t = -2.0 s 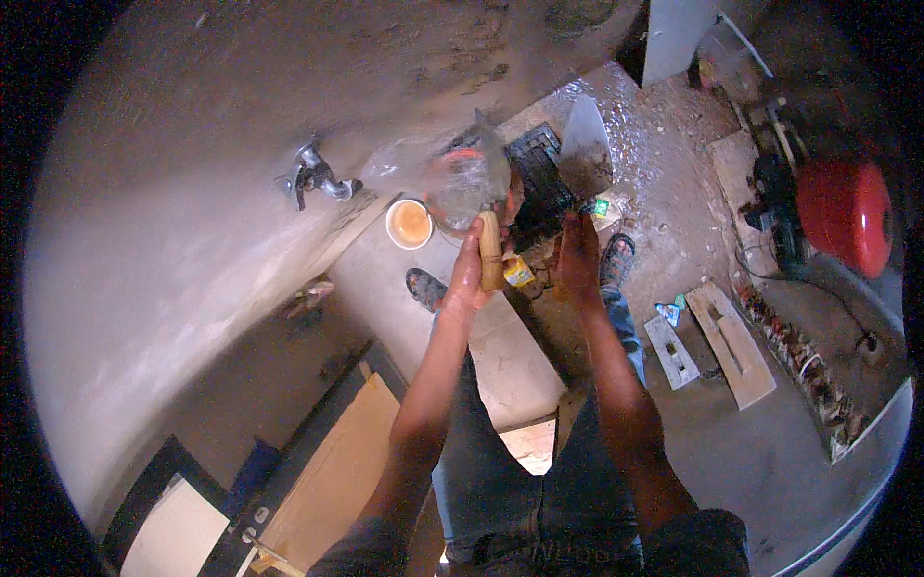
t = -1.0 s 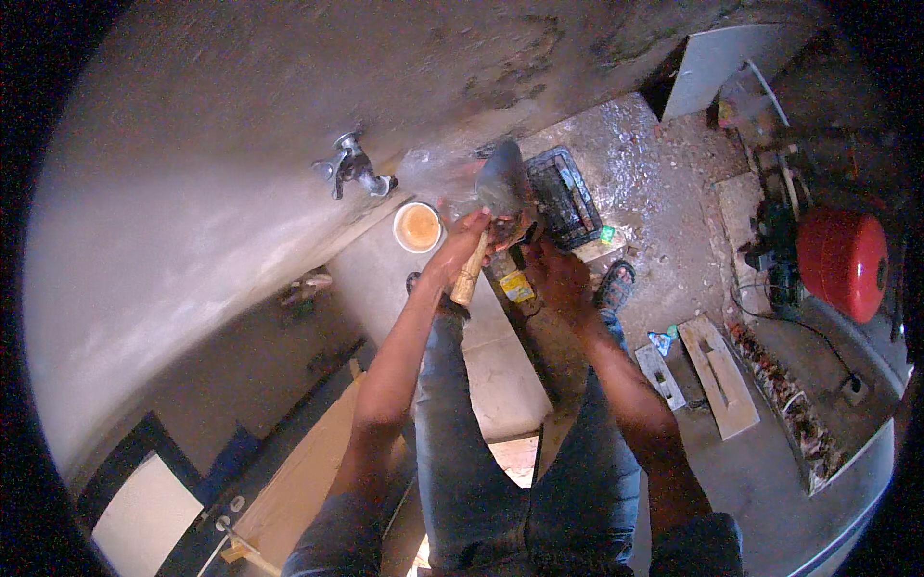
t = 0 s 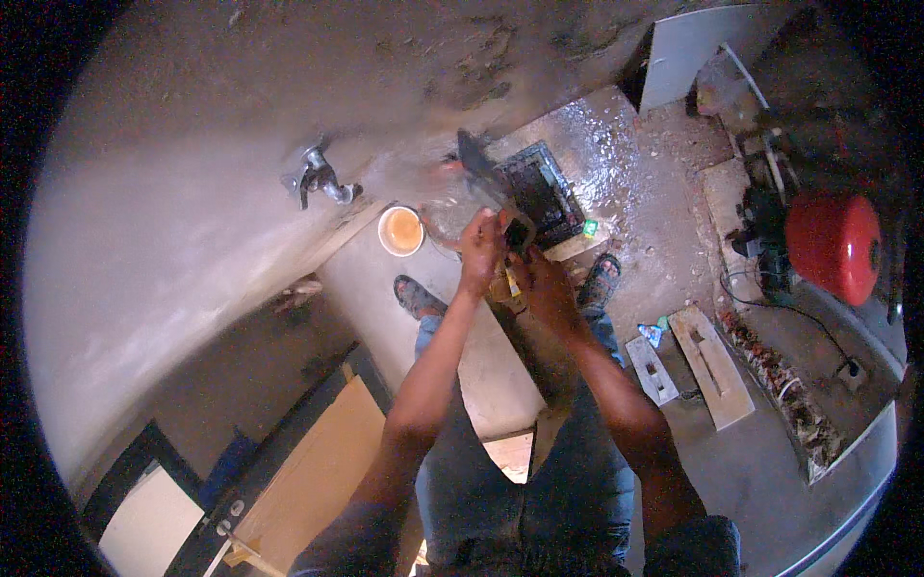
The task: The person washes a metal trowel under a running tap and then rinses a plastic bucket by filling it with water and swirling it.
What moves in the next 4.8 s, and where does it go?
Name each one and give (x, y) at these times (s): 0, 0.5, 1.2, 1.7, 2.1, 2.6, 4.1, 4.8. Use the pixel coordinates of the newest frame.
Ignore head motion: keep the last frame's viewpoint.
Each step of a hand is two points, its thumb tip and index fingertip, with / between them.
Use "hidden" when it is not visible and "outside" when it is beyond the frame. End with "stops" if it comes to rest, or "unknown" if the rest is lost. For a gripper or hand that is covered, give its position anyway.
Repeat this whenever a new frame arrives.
metal trowel with wooden handle: (484, 190) (486, 219) hidden hidden (491, 189) (474, 199) (499, 198) (537, 154)
darker metal trowel with wooden handle: (505, 209) (528, 206) (526, 270) (517, 215) (508, 167) (517, 192) (542, 208) (623, 203)
left hand: (492, 212)/(502, 228) (489, 231)/(500, 233) (515, 287)/(499, 273) (460, 286)/(469, 277) (478, 163)/(485, 166) (474, 188)/(481, 186) (515, 253)/(512, 239) (560, 216)/(544, 212)
right hand: (519, 258)/(526, 259) (532, 242)/(535, 240) (426, 191)/(435, 190) (439, 145)/(447, 147) (512, 167)/(517, 158) (506, 203)/(506, 217) (572, 242)/(579, 236) (613, 240)/(614, 237)

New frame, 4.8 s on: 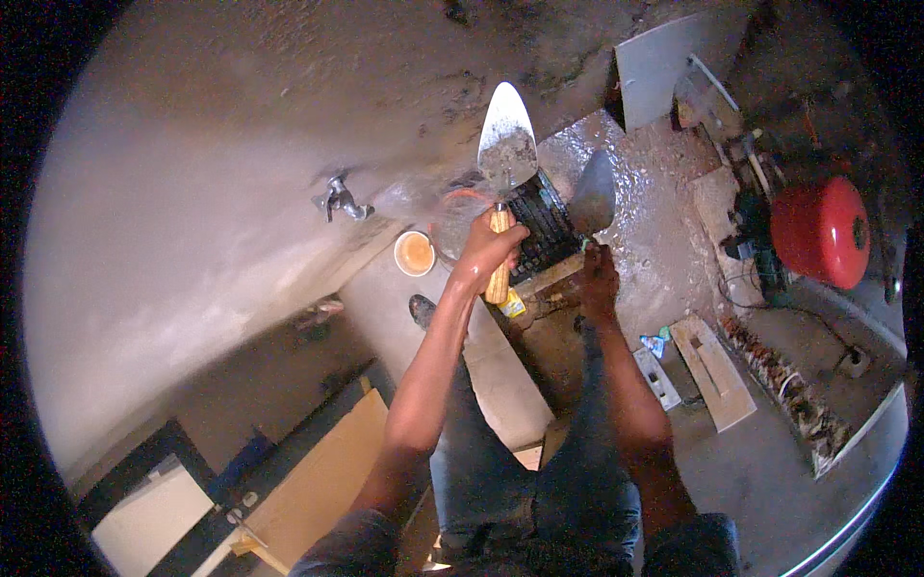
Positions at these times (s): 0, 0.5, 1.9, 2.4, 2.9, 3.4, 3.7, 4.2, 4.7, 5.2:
metal trowel with wooden handle: (504, 180) (517, 200) (511, 209) (509, 216) (510, 211) (511, 221) (513, 239) (430, 207) (370, 308) (402, 242)
darker metal trowel with wooden handle: (592, 216) (535, 209) (515, 238) (531, 237) (543, 228) (543, 229) (562, 243) (544, 265) (441, 220) (388, 234)
left hand: (526, 229)/(513, 226) (522, 252)/(517, 248) (492, 251)/(485, 236) (507, 257)/(494, 245) (509, 260)/(497, 245) (516, 269)/(510, 255) (515, 277)/(510, 260) (418, 226)/(412, 220) (393, 311)/(398, 314) (441, 216)/(446, 202)
right hand: (584, 249)/(587, 248) (559, 234)/(570, 228) (550, 259)/(564, 248) (545, 263)/(552, 259) (550, 265)/(561, 251) (563, 268)/(574, 259) (571, 271)/(579, 252) (562, 286)/(565, 272) (468, 212)/(463, 201) (440, 205)/(441, 195)

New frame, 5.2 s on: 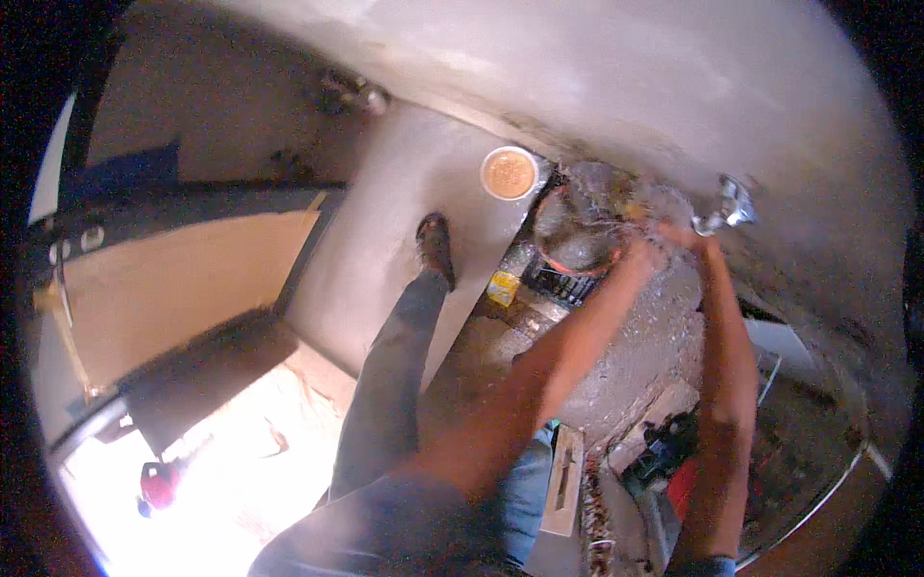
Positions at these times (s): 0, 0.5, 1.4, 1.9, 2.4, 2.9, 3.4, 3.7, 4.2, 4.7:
metal trowel with wooden handle: (621, 206) (620, 233) (434, 170) (492, 177) stops
darker metal trowel with wooden handle: (657, 213) (666, 230) (418, 164) (481, 180) stops
orange plastic bucket: (577, 231) (577, 231) (577, 231) (628, 239) (606, 234) (628, 245) (648, 278) (679, 294) (703, 301) (654, 271)
left hand: (630, 211)/(647, 212) (625, 219)/(636, 218) (438, 196)/(438, 186) (603, 203)/(597, 201) (572, 197)/(572, 194) (594, 206)/(594, 202) (618, 217)/(616, 212) (662, 266)/(660, 261) (661, 278)/(658, 274) (628, 228)/(626, 232)
right hand: (670, 232)/(673, 222) (689, 237)/(677, 234) (544, 201)/(568, 196) (658, 274)/(670, 272) (632, 266)/(640, 264) (659, 279)/(665, 275) (672, 303)/(682, 294) (678, 304)/(694, 308) (656, 311)/(664, 313) (701, 302)/(700, 299)

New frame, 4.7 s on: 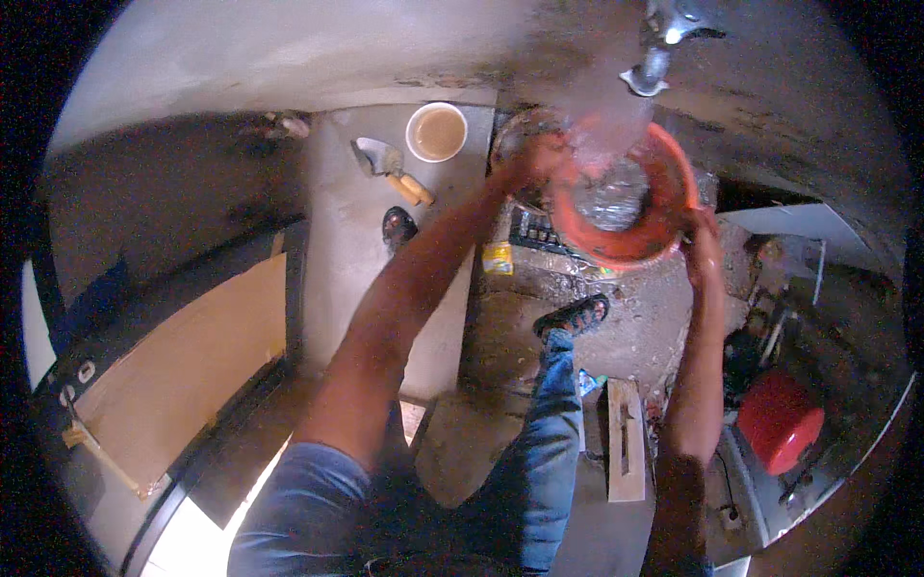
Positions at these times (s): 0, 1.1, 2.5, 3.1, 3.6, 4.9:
orange plastic bucket: (621, 192) (611, 204) (685, 189) (657, 182) (612, 218) (636, 207)
left hand: (570, 155)/(572, 160) (578, 125)/(582, 109) (621, 182)/(603, 174) (600, 200)/(601, 182) (602, 138)/(597, 121) (581, 150)/(571, 141)
right hand: (689, 210)/(686, 207) (679, 214)/(693, 194) (755, 213)/(739, 215) (737, 204)/(726, 209) (710, 196)/(683, 212) (732, 213)/(709, 207)

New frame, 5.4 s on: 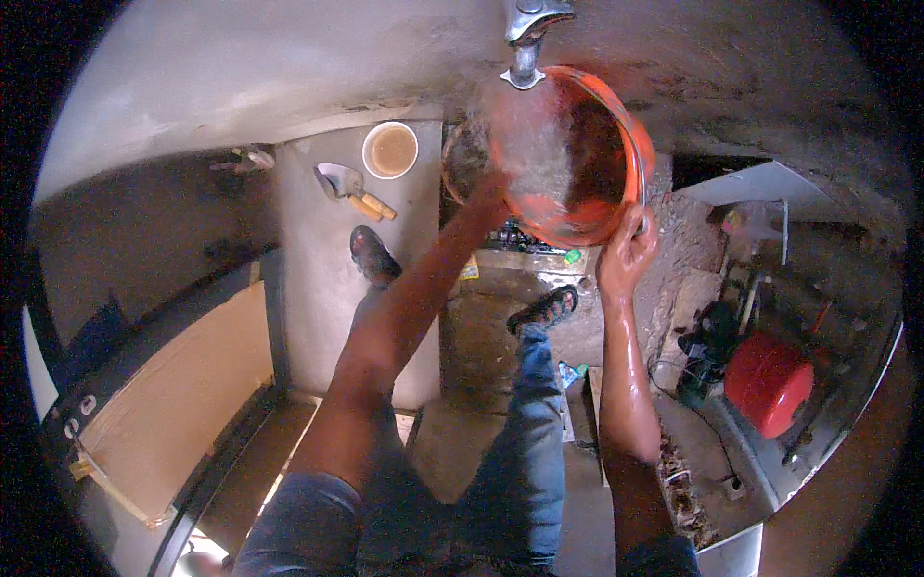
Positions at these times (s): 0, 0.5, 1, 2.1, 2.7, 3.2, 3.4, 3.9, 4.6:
orange plastic bucket: (570, 156) (566, 186) (579, 166) (529, 188) (486, 200) (536, 262) (537, 270) (527, 170) (589, 157)
left hand: (522, 191)/(536, 174) (520, 145)/(516, 136) (499, 155)/(508, 146) (464, 192)/(468, 174) (435, 199)/(435, 202) (493, 216)/(497, 217) (494, 210)/(499, 231) (472, 172)/(472, 155) (531, 157)/(541, 112)
right hand: (630, 206)/(619, 218) (632, 199)/(639, 189) (645, 179)/(652, 169) (495, 195)/(493, 178) (456, 251)/(455, 232) (572, 245)/(573, 238) (580, 238)/(573, 243) (541, 228)/(541, 216) (547, 172)/(545, 158)

